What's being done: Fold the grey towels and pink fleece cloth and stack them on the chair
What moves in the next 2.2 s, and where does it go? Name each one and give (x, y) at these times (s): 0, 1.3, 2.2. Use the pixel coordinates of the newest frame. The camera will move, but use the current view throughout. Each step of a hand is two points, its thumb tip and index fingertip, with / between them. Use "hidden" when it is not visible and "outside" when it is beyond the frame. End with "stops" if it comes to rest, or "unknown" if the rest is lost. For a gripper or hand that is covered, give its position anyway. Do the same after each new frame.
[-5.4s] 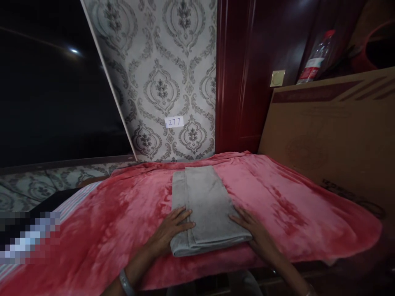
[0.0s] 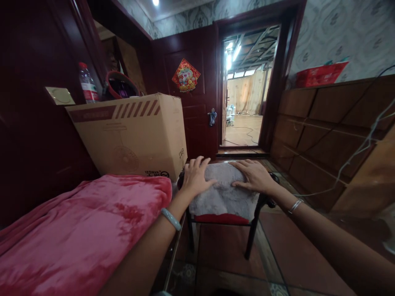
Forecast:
folded grey towel: (223, 192) (223, 206) hidden
left hand: (215, 182)/(210, 160) (87, 274)/(91, 244) outside
right hand: (230, 185)/(227, 164) (218, 194)/(210, 174) outside

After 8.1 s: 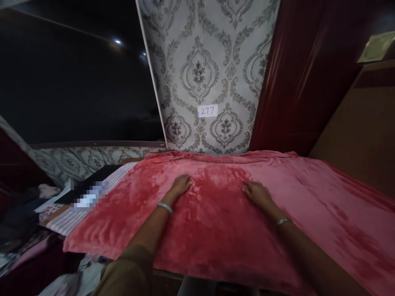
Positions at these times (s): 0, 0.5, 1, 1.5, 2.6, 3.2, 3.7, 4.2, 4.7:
pink fleece cloth: (219, 210) (217, 205) (216, 200) (216, 201) (214, 201) (215, 205) (216, 204) (212, 204) (217, 194)
left hand: (190, 182)/(191, 177) (188, 179)/(190, 180) (184, 171)/(186, 174) (185, 173)/(186, 176) (176, 173)/(180, 172) (166, 179)/(169, 179) (161, 179)/(164, 178) unknown
right hand: (244, 188)/(242, 183) (246, 182)/(245, 186) (251, 178)/(249, 180) (241, 186)/(238, 180) (248, 182)/(248, 181) (247, 183)/(246, 185) (247, 185)/(248, 185) (249, 181)/(251, 184) (246, 179)/(248, 182)

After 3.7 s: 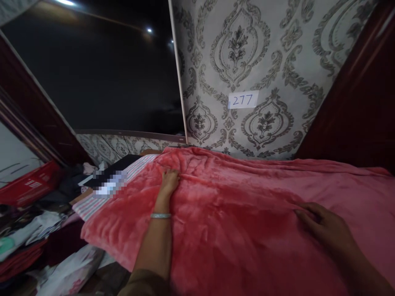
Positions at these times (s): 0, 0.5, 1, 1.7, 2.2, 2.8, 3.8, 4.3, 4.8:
pink fleece cloth: (244, 226) (237, 224) (241, 212) (248, 216) (252, 217) (259, 219) (240, 217) (239, 212) (232, 205)
right hand: (296, 209)/(296, 208) (302, 205)/(303, 209) (295, 200)/(296, 205) outside outside/(378, 217) outside (364, 253)/(342, 243) outside outside

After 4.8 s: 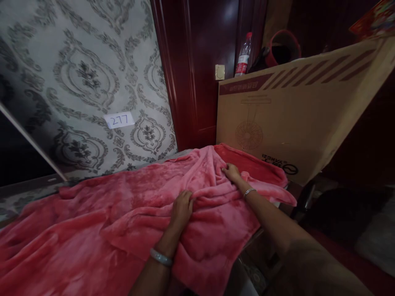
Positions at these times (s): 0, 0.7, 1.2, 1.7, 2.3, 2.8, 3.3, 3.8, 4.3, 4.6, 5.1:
pink fleece cloth: (145, 218) (143, 218) (143, 218) (143, 219) (144, 220) (145, 218) (143, 221) (146, 224) (143, 239) (149, 246) (156, 238)
left hand: (191, 198)/(194, 199) (184, 195)/(188, 194) (184, 196)/(188, 194) (185, 196)/(189, 195) (184, 196)/(188, 195) (188, 197)/(191, 196) (189, 199)/(193, 200) (192, 200)/(194, 201) (197, 209)/(196, 199) (149, 217)/(149, 202) (69, 240)/(78, 229)
right hand: (223, 168)/(222, 165) (242, 164)/(235, 160) (241, 158)/(236, 155) (248, 168)/(239, 163) (252, 169)/(241, 166) (251, 156)/(248, 156) (248, 158)/(254, 158) (218, 186)/(211, 177) (206, 199)/(205, 199) (221, 178)/(221, 178) unknown

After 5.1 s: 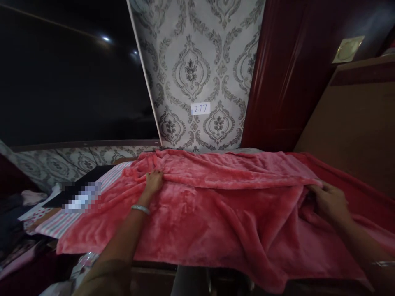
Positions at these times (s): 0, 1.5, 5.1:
pink fleece cloth: (210, 207) (222, 172) (226, 191)
left hand: (162, 178)/(165, 175) (155, 142)/(145, 130) (134, 151)/(141, 148)

